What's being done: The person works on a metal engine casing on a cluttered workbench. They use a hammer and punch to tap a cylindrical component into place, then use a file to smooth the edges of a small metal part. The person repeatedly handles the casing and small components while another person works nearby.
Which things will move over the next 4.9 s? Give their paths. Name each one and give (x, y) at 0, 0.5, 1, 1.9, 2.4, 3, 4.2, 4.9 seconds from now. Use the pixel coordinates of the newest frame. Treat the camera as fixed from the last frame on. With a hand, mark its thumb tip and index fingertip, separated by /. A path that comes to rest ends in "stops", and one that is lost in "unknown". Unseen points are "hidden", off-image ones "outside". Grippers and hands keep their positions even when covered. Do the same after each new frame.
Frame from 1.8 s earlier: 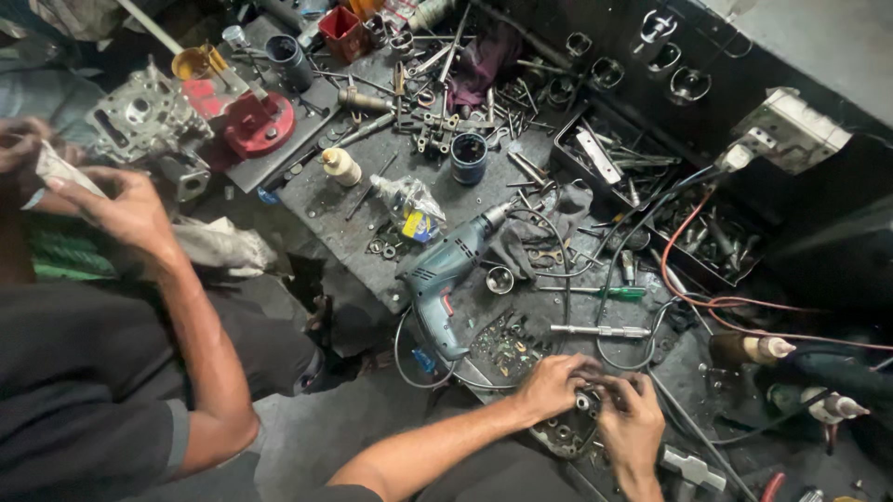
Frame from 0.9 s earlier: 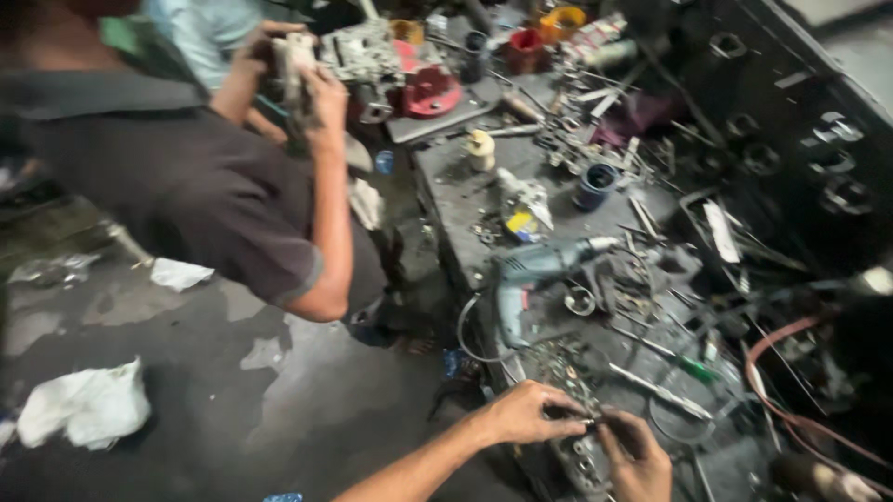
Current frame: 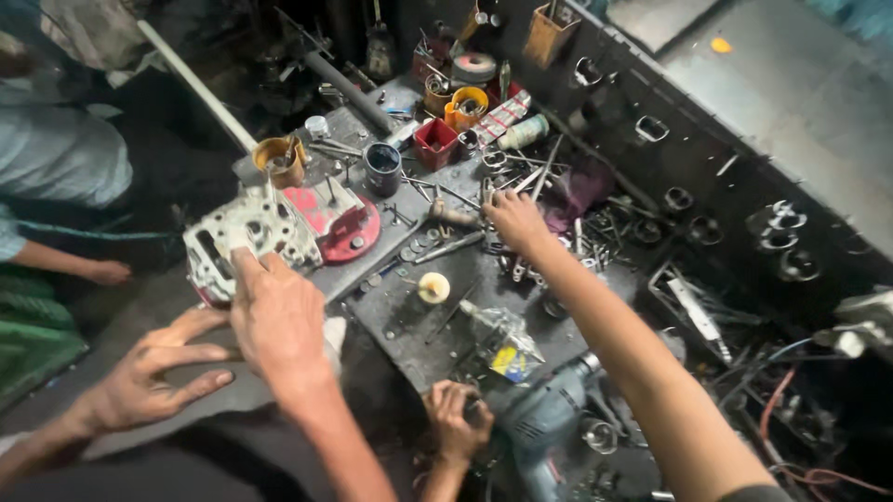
small cylindrical metal part: (474, 411) (468, 408) (429, 500) outside outside outside outside outside
left hand: (275, 325)/(279, 311) (169, 249)/(181, 230) (439, 491)/(446, 475) outside outside outside outside outside
right hand: (499, 223)/(486, 211) (541, 184)/(539, 164) outside outside outside outside outside outside

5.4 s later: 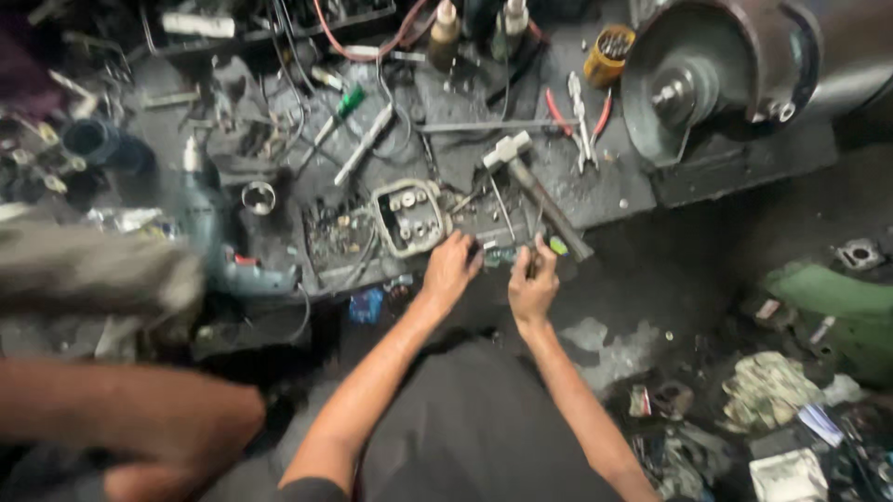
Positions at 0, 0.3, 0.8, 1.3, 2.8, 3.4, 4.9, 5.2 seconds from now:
flat hand file: (536, 244) (538, 241) (524, 246) (505, 260) (514, 252) (513, 250) (514, 255) (521, 240)
right hand: (515, 259)/(526, 248) (518, 255)/(526, 242) (514, 251)/(522, 239) (506, 260)/(511, 242) stops

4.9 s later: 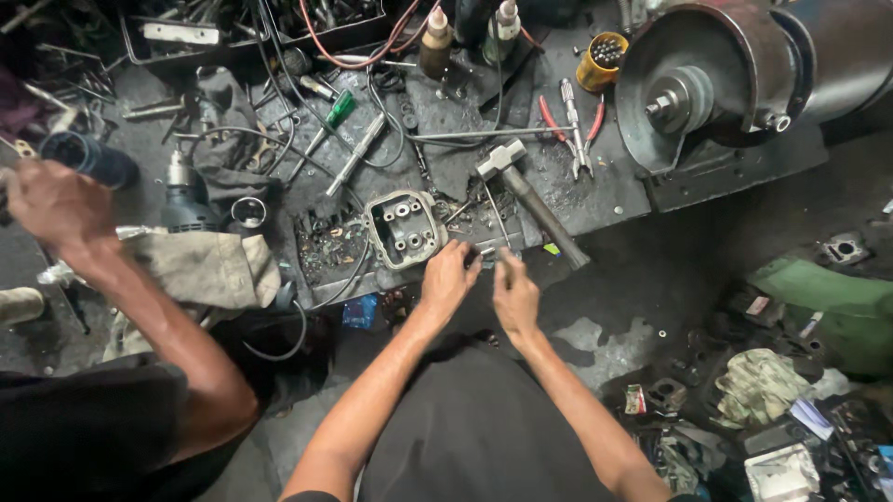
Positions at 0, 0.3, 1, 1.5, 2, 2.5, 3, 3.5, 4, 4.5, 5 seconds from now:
flat hand file: (505, 259) (512, 244) (515, 248) (516, 246) (491, 253) (515, 257) (530, 243) (498, 255) (490, 247) (533, 244) (513, 256)
right hand: (498, 264)/(504, 246) (499, 265)/(506, 246) (504, 266)/(513, 246) (504, 266)/(513, 246) (494, 271)/(501, 252) (504, 269)/(514, 250) (512, 266)/(525, 248) (496, 267)/(502, 245) (493, 271)/(501, 248) (513, 269)/(527, 249) (508, 263)/(518, 243)

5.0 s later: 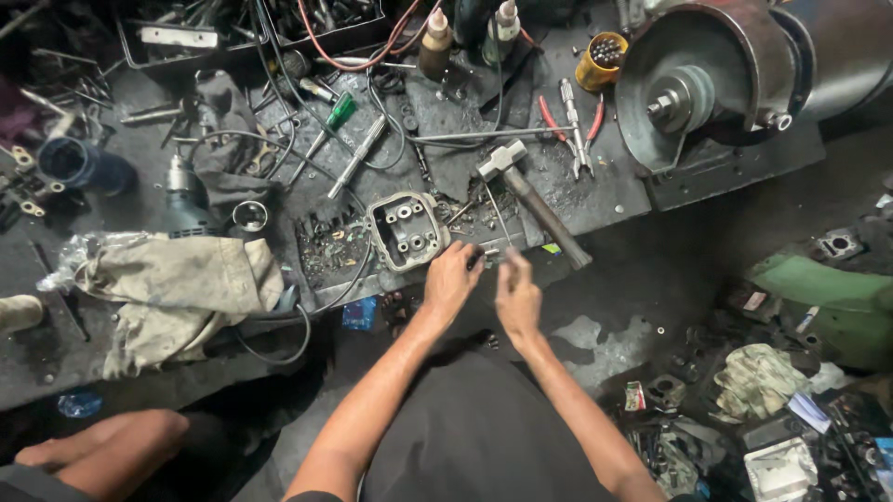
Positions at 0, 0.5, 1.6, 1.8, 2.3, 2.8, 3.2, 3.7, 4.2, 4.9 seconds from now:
flat hand file: (509, 257) (500, 257) (519, 241) (509, 253) (488, 250) (514, 242) (491, 247) (517, 235) (510, 246) (520, 233)

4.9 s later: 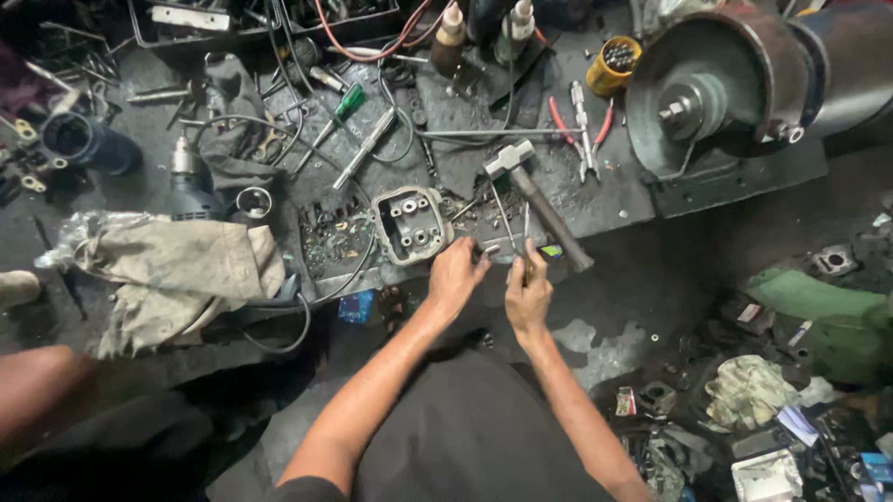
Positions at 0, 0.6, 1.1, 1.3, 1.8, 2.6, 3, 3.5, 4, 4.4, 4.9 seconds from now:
flat hand file: (526, 240) (535, 241) (513, 256) (496, 250) (528, 241) (499, 241) (535, 233) (505, 248) (513, 245) (522, 247) (505, 253)

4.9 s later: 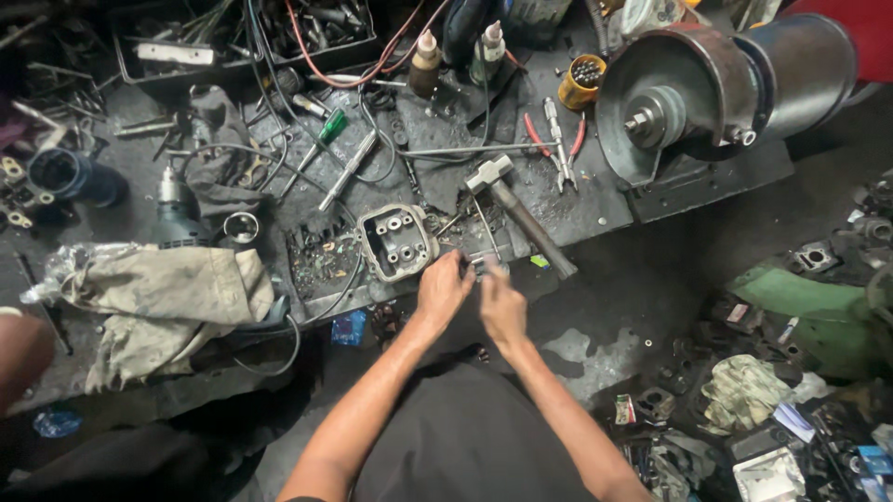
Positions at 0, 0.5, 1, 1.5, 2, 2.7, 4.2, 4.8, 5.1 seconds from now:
square metal engine casing: (398, 243) (398, 243) (398, 243) (398, 243) (398, 243) (404, 246) (416, 247) (424, 250) (424, 249)
small cylindrical metal part: (473, 261) (475, 259) (473, 258) (454, 299) (363, 255) hidden hidden hidden hidden
flat hand file: (490, 265) (510, 247) (479, 255) (504, 178) (508, 84) stops
left hand: (472, 272)/(461, 265) (472, 268)/(461, 264) (472, 264)/(462, 258) (446, 307)/(441, 297) (359, 266)/(355, 253) (375, 195)/(367, 183) (385, 200)/(389, 185) (392, 205)/(394, 189) (381, 202)/(389, 185)
right hand: (492, 275)/(499, 252) (498, 274)/(507, 251) (482, 278)/(486, 254) (493, 202)/(509, 180) (374, 251)/(385, 258) (447, 227)/(449, 233) (417, 189)/(412, 173) (416, 194)/(414, 184) (418, 191)/(420, 168)

